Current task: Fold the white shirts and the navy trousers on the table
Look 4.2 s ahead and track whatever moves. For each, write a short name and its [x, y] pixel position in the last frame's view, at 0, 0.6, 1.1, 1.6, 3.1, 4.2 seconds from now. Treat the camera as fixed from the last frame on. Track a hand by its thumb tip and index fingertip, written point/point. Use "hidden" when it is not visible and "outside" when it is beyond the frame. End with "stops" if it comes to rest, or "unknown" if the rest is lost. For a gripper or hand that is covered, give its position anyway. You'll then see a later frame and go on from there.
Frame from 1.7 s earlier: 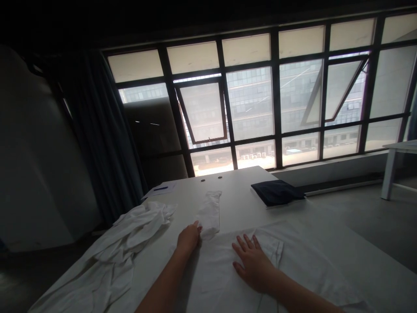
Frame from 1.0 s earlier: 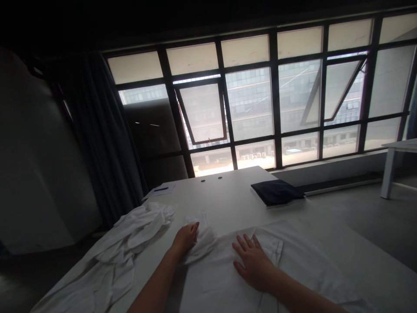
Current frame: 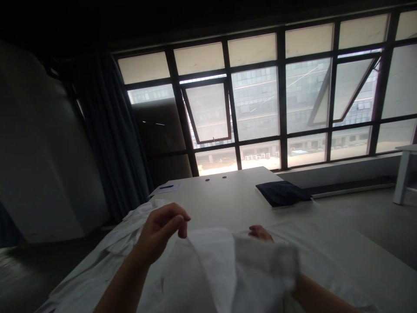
white shirt: [248, 274] [242, 273] [239, 272] [237, 269] [235, 259] [236, 264]
left hand: [185, 218]/[190, 221] [178, 245]/[181, 244] [180, 243]/[180, 244] [180, 235]/[182, 229] [191, 262]/[192, 248] [192, 263]/[195, 246]

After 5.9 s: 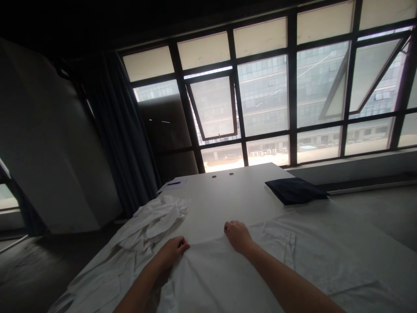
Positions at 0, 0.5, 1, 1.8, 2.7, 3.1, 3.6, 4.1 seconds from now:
white shirt: [249, 274] [251, 273] [251, 271] [253, 267] [253, 267] [253, 267] [252, 263] [252, 264]
left hand: [188, 245]/[184, 249] [216, 236]/[214, 240] [226, 244]/[226, 238] [214, 260]/[208, 240] [233, 271]/[228, 246] [223, 268]/[223, 245] [195, 287]/[200, 263] [205, 305]/[210, 275]
right hand: [227, 229]/[225, 231] [228, 229]/[225, 229] [228, 228]/[227, 228] [261, 245]/[256, 229] [291, 231]/[291, 218] [281, 255]/[273, 235] [317, 250]/[309, 239] [285, 289]/[274, 257]

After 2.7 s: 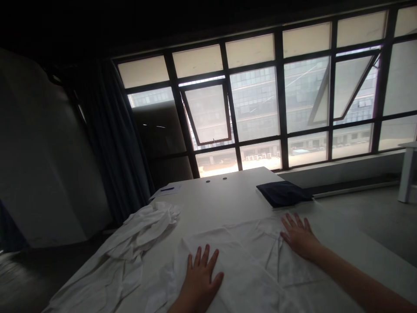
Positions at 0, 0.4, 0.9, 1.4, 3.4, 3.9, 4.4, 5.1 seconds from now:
white shirt: [242, 270] [242, 270] [240, 266] [240, 266] [236, 260] [235, 260] [237, 254] [234, 243]
left hand: [222, 274]/[218, 250] [212, 272]/[213, 249] [184, 292]/[190, 269] [193, 310]/[199, 280] unknown
right hand: [278, 233]/[279, 220] [267, 256]/[261, 238] [301, 250]/[294, 240] [269, 289]/[261, 258] outside/[273, 281] [344, 306]/[312, 271] [323, 250]/[321, 255] [306, 239]/[310, 245]

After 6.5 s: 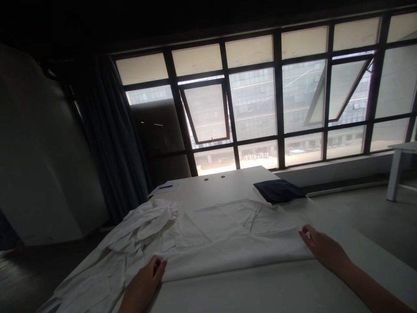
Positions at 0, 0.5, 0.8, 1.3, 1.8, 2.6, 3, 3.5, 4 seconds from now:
white shirt: [232, 241] [232, 241] [232, 239] [233, 240] [233, 242] [232, 240] [232, 240] [233, 243] [235, 254]
left hand: [165, 260]/[162, 271] [164, 259]/[162, 264] [191, 248]/[192, 250] [215, 243]/[215, 243] [214, 244]/[214, 246] [237, 265]/[236, 242] [233, 263]/[230, 239] [208, 263]/[205, 240] [182, 282]/[184, 257]
right hand: [301, 232]/[304, 236] [304, 235]/[306, 237] [303, 234]/[309, 244] [304, 234]/[310, 242] [304, 233]/[311, 243] [259, 254]/[254, 247] [233, 263]/[231, 241] [282, 246]/[277, 228] [301, 260]/[293, 238]

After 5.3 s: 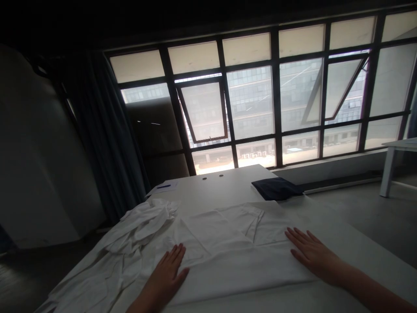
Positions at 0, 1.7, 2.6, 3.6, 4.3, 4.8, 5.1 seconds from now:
white shirt: [235, 252] [235, 260] [240, 269] [240, 265] [241, 262] stops
right hand: [292, 252]/[284, 233] [278, 213]/[274, 212] [306, 243]/[300, 247] [301, 233]/[295, 235] [300, 233]/[297, 237] [256, 238]/[247, 227] [230, 237]/[229, 225]

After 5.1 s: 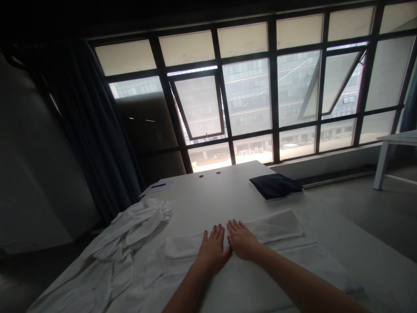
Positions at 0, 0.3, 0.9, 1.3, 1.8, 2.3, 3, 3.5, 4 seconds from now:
left hand: [231, 246]/[225, 227] [232, 247]/[224, 227] [215, 244]/[205, 229] [188, 245]/[174, 234] [188, 245]/[175, 234] [188, 246]/[175, 234] [205, 250]/[207, 246] [224, 265]/[224, 267] [224, 264]/[224, 267]
right hand: [228, 238]/[226, 225] [247, 234]/[248, 219] [281, 224]/[282, 212] [282, 224]/[283, 212] [223, 242]/[223, 225] [264, 235]/[264, 219] [291, 240]/[293, 244] [305, 247]/[304, 247] [305, 244]/[306, 244]

